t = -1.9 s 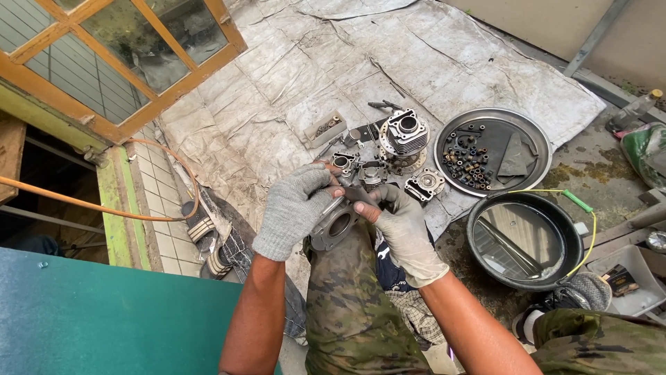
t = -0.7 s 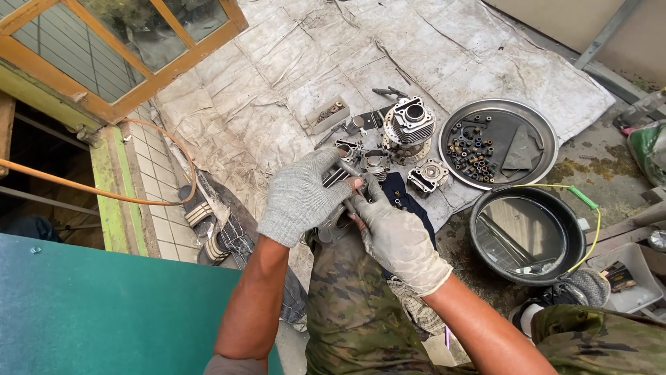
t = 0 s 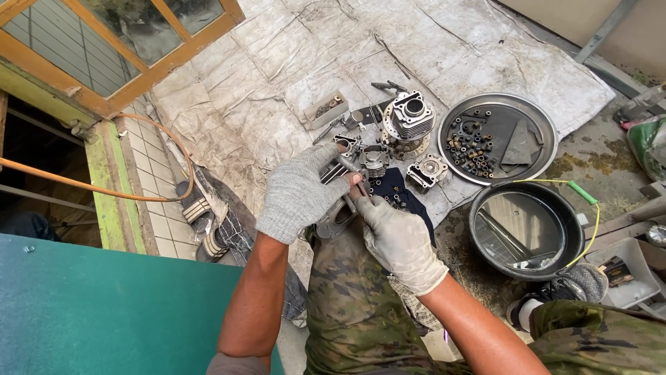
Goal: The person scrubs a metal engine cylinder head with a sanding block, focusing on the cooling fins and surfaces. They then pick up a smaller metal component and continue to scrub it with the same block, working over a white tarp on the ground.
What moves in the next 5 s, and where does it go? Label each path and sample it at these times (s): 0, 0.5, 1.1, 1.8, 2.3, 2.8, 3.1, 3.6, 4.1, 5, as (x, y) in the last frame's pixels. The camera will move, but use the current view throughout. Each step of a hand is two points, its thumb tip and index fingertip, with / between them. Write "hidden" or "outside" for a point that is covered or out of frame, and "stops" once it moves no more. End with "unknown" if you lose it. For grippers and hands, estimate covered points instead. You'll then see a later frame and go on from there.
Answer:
finned metal engine cylinder: (337, 198) (348, 204) (390, 230) (406, 203) (411, 196) (425, 209) (401, 218) (403, 211) (413, 209) (414, 210)
left hand: (356, 177)/(344, 151) (376, 191)/(361, 154) (423, 222)/(405, 166) (437, 205)/(434, 159) (433, 201)/(433, 147) (445, 224)/(432, 161) (418, 237)/(408, 181) (428, 218)/(416, 176) (441, 217)/(425, 176) (439, 210)/(420, 175)
right hand: (370, 226)/(355, 207) (359, 232)/(355, 197) (393, 256)/(390, 211) (410, 240)/(417, 201) (409, 225)/(414, 213) (415, 238)/(422, 230) (407, 266)/(403, 237) (415, 263)/(414, 235) (421, 242)/(418, 229) (399, 258)/(395, 233)

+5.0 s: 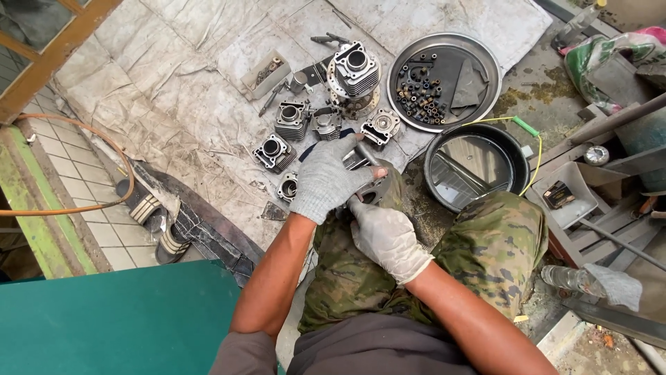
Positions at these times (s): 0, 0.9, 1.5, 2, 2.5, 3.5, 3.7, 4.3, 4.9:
left hand: (383, 172)/(362, 136) (393, 178)/(372, 138) (388, 177)/(368, 138) (395, 179)/(373, 139) (386, 176)/(367, 137) (389, 181)/(373, 142) (391, 178)/(369, 140) (385, 176)/(363, 137) (383, 176)/(365, 138)
right hand: (355, 224)/(348, 200) (363, 196)/(363, 200) (375, 210)/(367, 197) (363, 199)/(365, 199) (357, 196)/(361, 193) (366, 199)/(371, 201) (359, 210)/(358, 203) (359, 211)/(361, 203) (365, 202)/(359, 194)

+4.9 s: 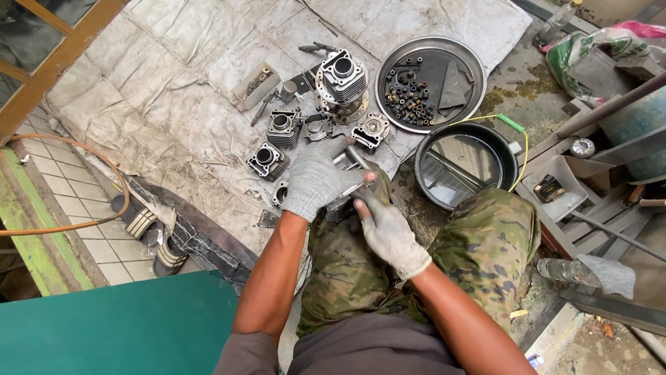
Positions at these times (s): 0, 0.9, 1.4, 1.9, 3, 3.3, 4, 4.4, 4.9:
left hand: (371, 178)/(353, 142) (372, 177)/(352, 138) (370, 180)/(351, 143) (383, 180)/(362, 136) (379, 181)/(359, 143) (375, 180)/(356, 144) (372, 180)/(352, 142) (370, 181)/(351, 144) (384, 183)/(362, 142)
right hand: (356, 205)/(350, 198) (349, 224)/(348, 200) (363, 236)/(357, 202) (351, 228)/(351, 204) (359, 234)/(355, 205) (365, 239)/(359, 206) (362, 236)/(356, 198) (362, 243)/(356, 207) (351, 219)/(351, 197)

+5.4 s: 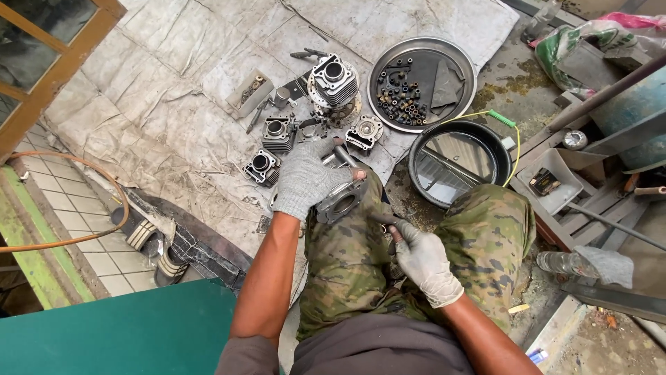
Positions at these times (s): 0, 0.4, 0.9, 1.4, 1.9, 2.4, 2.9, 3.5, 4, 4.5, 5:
small dark sanding piece: (379, 219) (375, 200) (369, 194) (346, 197) (349, 194) (348, 199) (352, 201) (349, 194) (354, 196) (348, 198) (350, 199)
right hand: (396, 233)/(388, 221) (389, 217)/(380, 198) (380, 207)/(370, 191) (361, 222)/(349, 193) (359, 210)/(350, 188) (357, 217)/(350, 188) (358, 219)/(349, 189) (349, 205)/(344, 189) (370, 206)/(355, 190) (338, 222)/(346, 191) (351, 223)/(342, 197)

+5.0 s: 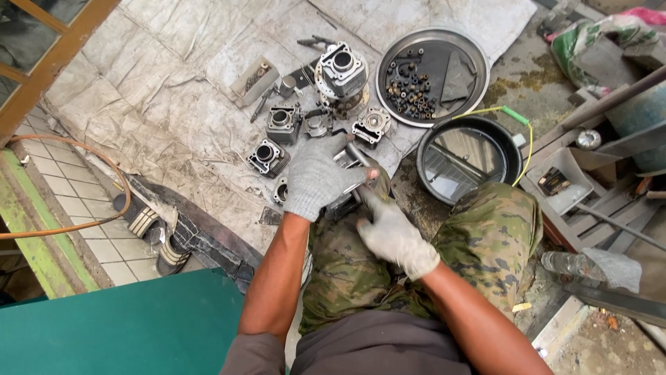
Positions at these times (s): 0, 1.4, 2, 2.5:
right hand: (357, 221)/(348, 193) (350, 218)/(346, 190) (358, 234)/(350, 202) (351, 206)/(349, 191)

